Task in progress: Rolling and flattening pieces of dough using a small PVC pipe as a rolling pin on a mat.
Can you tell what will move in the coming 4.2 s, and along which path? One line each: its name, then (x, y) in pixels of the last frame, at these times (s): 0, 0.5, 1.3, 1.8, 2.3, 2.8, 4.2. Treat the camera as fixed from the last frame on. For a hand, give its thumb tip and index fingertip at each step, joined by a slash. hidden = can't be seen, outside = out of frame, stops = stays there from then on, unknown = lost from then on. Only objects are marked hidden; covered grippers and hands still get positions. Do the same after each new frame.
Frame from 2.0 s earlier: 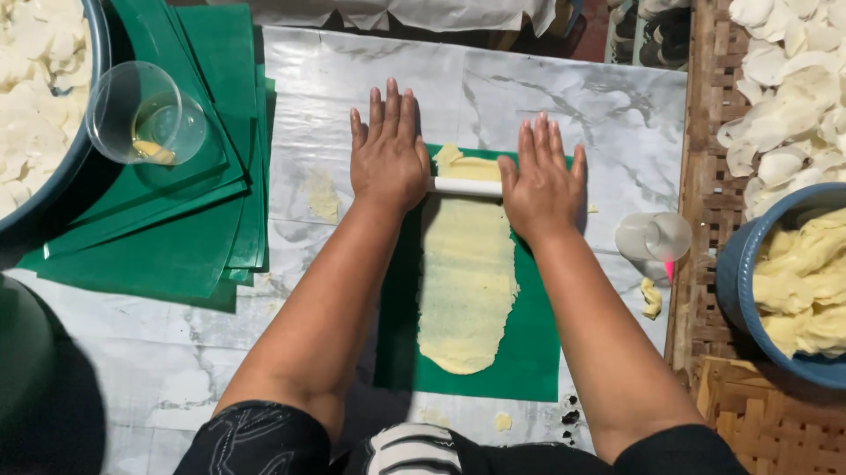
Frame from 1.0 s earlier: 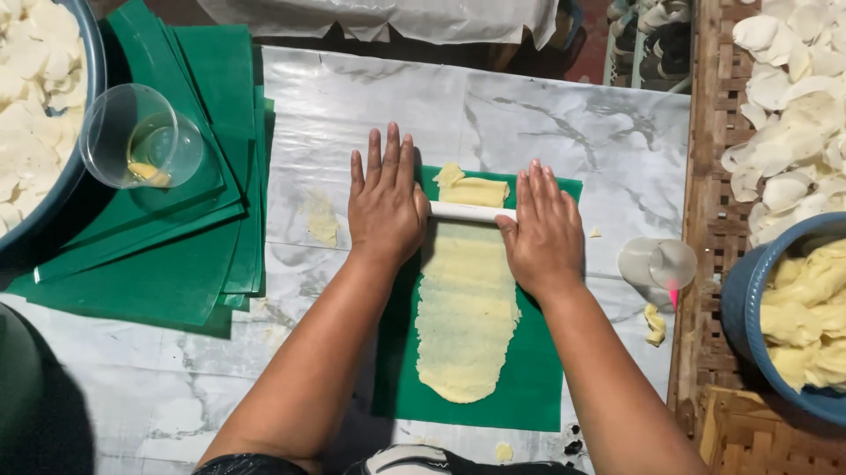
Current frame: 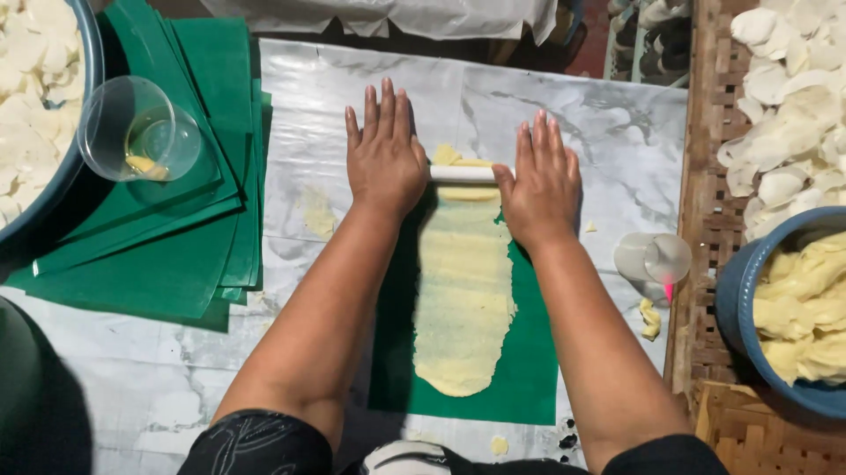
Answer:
white PVC pipe: (467, 174) (465, 182) (465, 219) (465, 185) (464, 218) (459, 262) (464, 270)
left hand: (416, 140)/(402, 94) (409, 153)/(397, 109) (413, 217)/(400, 170) (422, 140)/(408, 95) (407, 169)/(388, 119) (411, 240)/(400, 192) (425, 204)/(397, 162)
right hand: (493, 164)/(525, 125) (492, 192)/(522, 147) (499, 246)/(534, 203) (492, 151)/(520, 110) (519, 174)/(530, 143) (498, 254)/(514, 215) (503, 210)/(530, 173)

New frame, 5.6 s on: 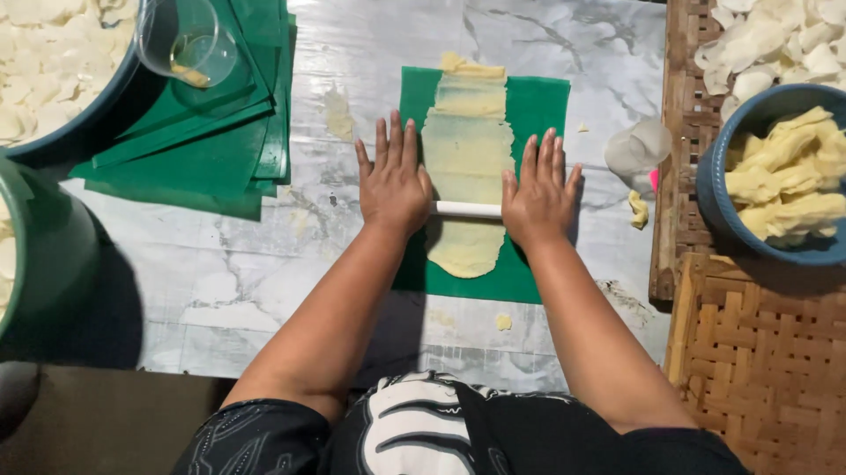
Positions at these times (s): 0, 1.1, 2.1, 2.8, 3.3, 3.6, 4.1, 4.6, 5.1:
white PVC pipe: (468, 210) (464, 237) (456, 249) (451, 276) (460, 322) (457, 319) (452, 306) (428, 309) (345, 263)
small lump of yellow dough: hidden hidden hidden hidden hidden (764, 226) outside (830, 157) (414, 184)
left hand: (422, 170)/(411, 123) (426, 186)/(412, 144) (413, 220)/(404, 183) (417, 259)/(407, 217) (428, 329)/(427, 295) (461, 320)/(466, 283) (445, 313)/(454, 287) (418, 310)/(413, 272) (349, 282)/(312, 237)
right hand: (505, 173)/(533, 139) (498, 188)/(522, 153) (489, 223)/(508, 190) (485, 266)/(497, 230) (498, 334)/(490, 311) (766, 228)/(772, 217) (845, 211)/outside (800, 154)/(839, 141) (395, 169)/(413, 166)

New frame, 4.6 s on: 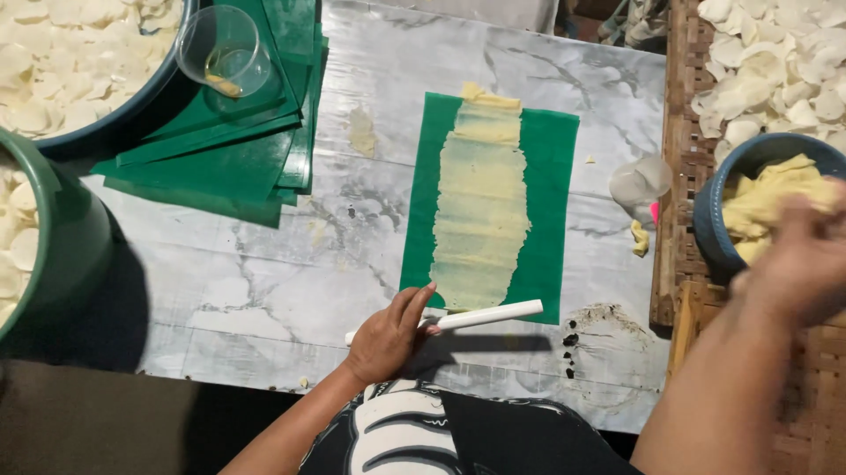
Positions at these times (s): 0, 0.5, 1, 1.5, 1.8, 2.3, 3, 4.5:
white PVC pipe: (446, 322) (367, 272) (413, 212) (430, 199) (440, 188) (433, 190) stops
small lump of yellow dough: (820, 198) (428, 202) stops
left hand: (434, 323)/(433, 284) (370, 291)/(337, 244) (407, 197)/(411, 167) (401, 164)/(389, 119) (409, 160)/(406, 114) (403, 160)/(395, 118) (403, 149)/(392, 106) (394, 160)/(381, 122)
right hand: (796, 194)/(830, 183) (416, 186)/(434, 184) (464, 194)/(487, 199) (489, 180)/(498, 209) (495, 173)/(497, 169) (461, 169)/(484, 138) (470, 169)/(489, 131) (439, 191)/(470, 155)

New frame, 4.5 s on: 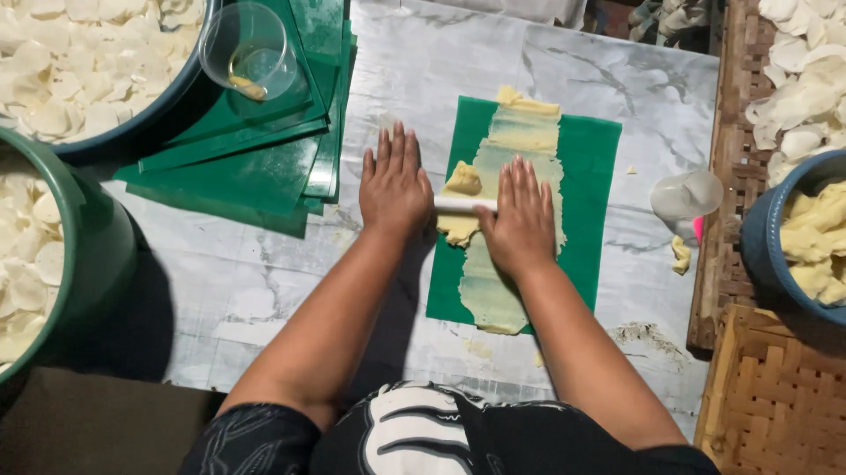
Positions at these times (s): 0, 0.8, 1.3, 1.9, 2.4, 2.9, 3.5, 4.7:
white PVC pipe: (460, 205) (451, 232) (451, 242) (452, 235) (455, 244) (452, 251) (458, 228) (464, 174)
left hand: (425, 173)/(411, 133) (416, 213)/(406, 172) (417, 229)/(407, 189) (420, 215)/(413, 177) (418, 221)/(411, 184) (418, 232)/(409, 193) (426, 190)/(412, 151) (427, 158)/(417, 121)
right hand: (472, 207)/(504, 168) (482, 233)/(507, 198) (479, 248)/(503, 210) (476, 238)/(490, 202) (481, 253)/(502, 217) (478, 256)/(508, 220) (481, 211)/(501, 174) (489, 190)/(498, 153)

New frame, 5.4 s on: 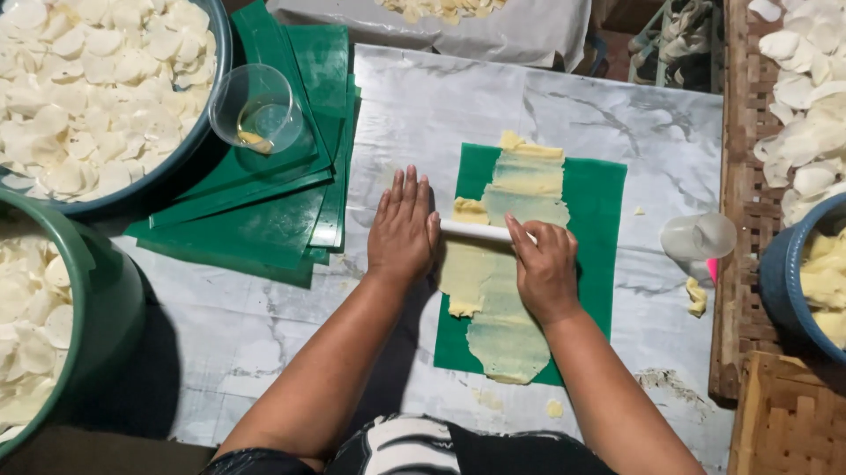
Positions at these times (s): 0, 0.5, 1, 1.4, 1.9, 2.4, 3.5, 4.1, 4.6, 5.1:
white PVC pipe: (471, 230) (470, 218) (472, 233) (471, 235) (473, 235) (469, 265) (469, 293) (471, 285) (476, 248) (477, 206)
left hand: (437, 215)/(425, 180) (436, 187)/(420, 150) (436, 213)/(424, 173) (434, 188)/(419, 147) (435, 190)/(421, 149) (430, 253)/(419, 211) (432, 263)/(418, 225) (434, 261)/(421, 222) (428, 197)/(412, 159) (443, 150)/(427, 118)
right hand: (513, 246)/(507, 219) (496, 198)/(520, 168) (501, 224)/(522, 192) (502, 192)/(530, 160) (503, 199)/(525, 163) (506, 263)/(530, 231) (499, 270)/(518, 235) (507, 257)/(531, 220) (524, 222)/(541, 187) (499, 165)/(524, 131)

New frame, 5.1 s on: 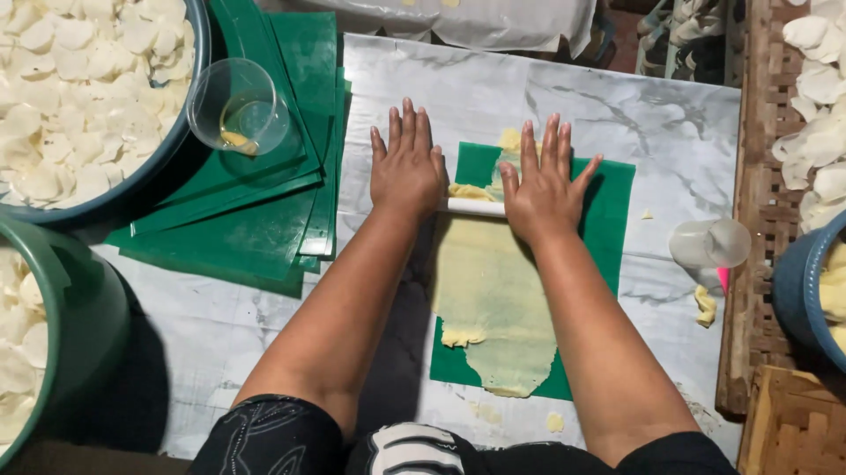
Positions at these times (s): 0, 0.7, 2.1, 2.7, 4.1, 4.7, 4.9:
white PVC pipe: (476, 207) (471, 228) (473, 223) (479, 194) (468, 185) (471, 184) (468, 198)
left hand: (440, 148)/(423, 112) (439, 195)/(424, 158) (445, 186)/(429, 148) (454, 183)/(447, 143) (448, 163)/(434, 128) (450, 157)/(436, 123) (448, 199)/(437, 159)
right hand: (500, 164)/(527, 127) (496, 209)/(526, 171) (494, 192)/(523, 154) (505, 211)/(506, 173) (485, 163)/(517, 127) (487, 156)/(526, 122) (482, 201)/(521, 161)

